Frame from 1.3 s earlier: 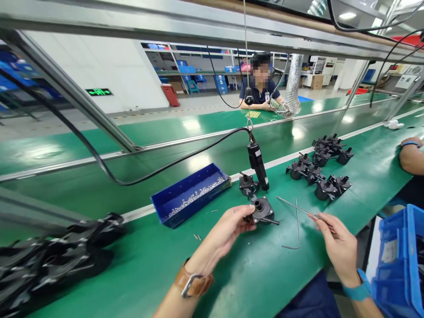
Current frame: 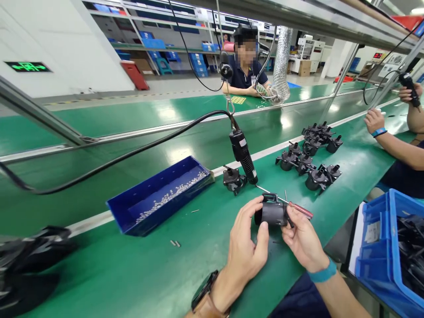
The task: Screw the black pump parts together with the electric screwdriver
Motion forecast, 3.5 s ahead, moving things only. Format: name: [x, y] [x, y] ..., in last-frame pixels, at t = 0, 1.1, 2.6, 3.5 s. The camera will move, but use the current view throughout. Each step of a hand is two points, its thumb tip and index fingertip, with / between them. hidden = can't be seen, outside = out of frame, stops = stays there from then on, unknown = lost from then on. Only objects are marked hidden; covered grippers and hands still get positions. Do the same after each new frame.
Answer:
black pump housing: [272, 213] [279, 215] [235, 248] [247, 255]
left hand: [263, 224]/[264, 208] [279, 240]/[270, 218] [206, 231]/[219, 231] [247, 275]/[249, 241]
right hand: [288, 206]/[289, 214] [279, 215]/[291, 238] [246, 227]/[250, 236] [287, 221]/[287, 212]

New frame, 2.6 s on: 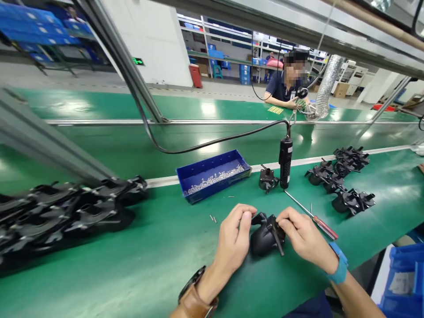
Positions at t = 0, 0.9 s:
black pump housing: [267, 236] [273, 248]
left hand: [247, 213]/[255, 217] [270, 266]/[277, 236]
right hand: [279, 222]/[280, 231] [312, 230]/[311, 222]

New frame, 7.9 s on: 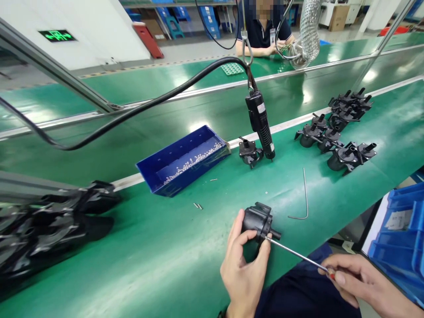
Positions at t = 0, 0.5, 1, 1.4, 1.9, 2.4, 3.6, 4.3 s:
black pump housing: [258, 223] [258, 222] [257, 221] [258, 221] [258, 221] [257, 221] [257, 218] [297, 201]
red-handled manual screwdriver: [320, 266] [320, 269] [320, 268] [320, 274] [316, 263] [324, 271] [322, 258] [332, 242]
left hand: [264, 237]/[256, 236] [265, 237]/[257, 237] [264, 236]/[256, 236] [265, 236]/[257, 235] [265, 236]/[256, 235] [265, 235]/[257, 234] [265, 231]/[254, 227] [298, 213]/[299, 212]
right hand: [332, 275]/[320, 276] [328, 279]/[318, 269] [334, 282]/[325, 267] [332, 281]/[317, 284] [336, 280]/[313, 261] [334, 279]/[333, 285] [333, 268]/[328, 266] [335, 249]/[332, 247]

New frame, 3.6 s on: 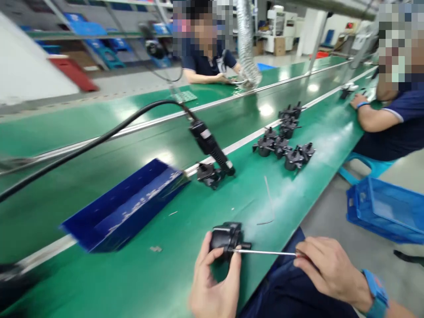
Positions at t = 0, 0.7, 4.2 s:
black pump housing: [227, 239] [260, 209] [267, 209]
red-handled manual screwdriver: [291, 254] [303, 237] [289, 206]
left hand: [237, 249]/[225, 249] [264, 220]/[262, 219] [275, 214]/[264, 209]
right hand: [300, 260]/[298, 260] [307, 242]/[304, 241] [292, 219]/[283, 219]

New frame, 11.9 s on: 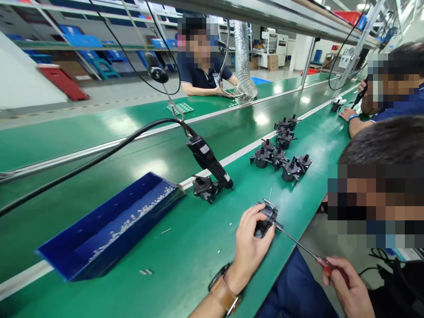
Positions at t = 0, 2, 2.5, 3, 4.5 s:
black pump housing: [266, 218] [260, 227] [261, 216] [247, 220] [244, 219]
red-handled manual screwdriver: [313, 255] hidden hidden [295, 254] [285, 258]
left hand: [272, 223]/[268, 221] [263, 235]/[260, 233] [265, 223]/[260, 219] [249, 223]/[244, 220] [246, 224]/[244, 221]

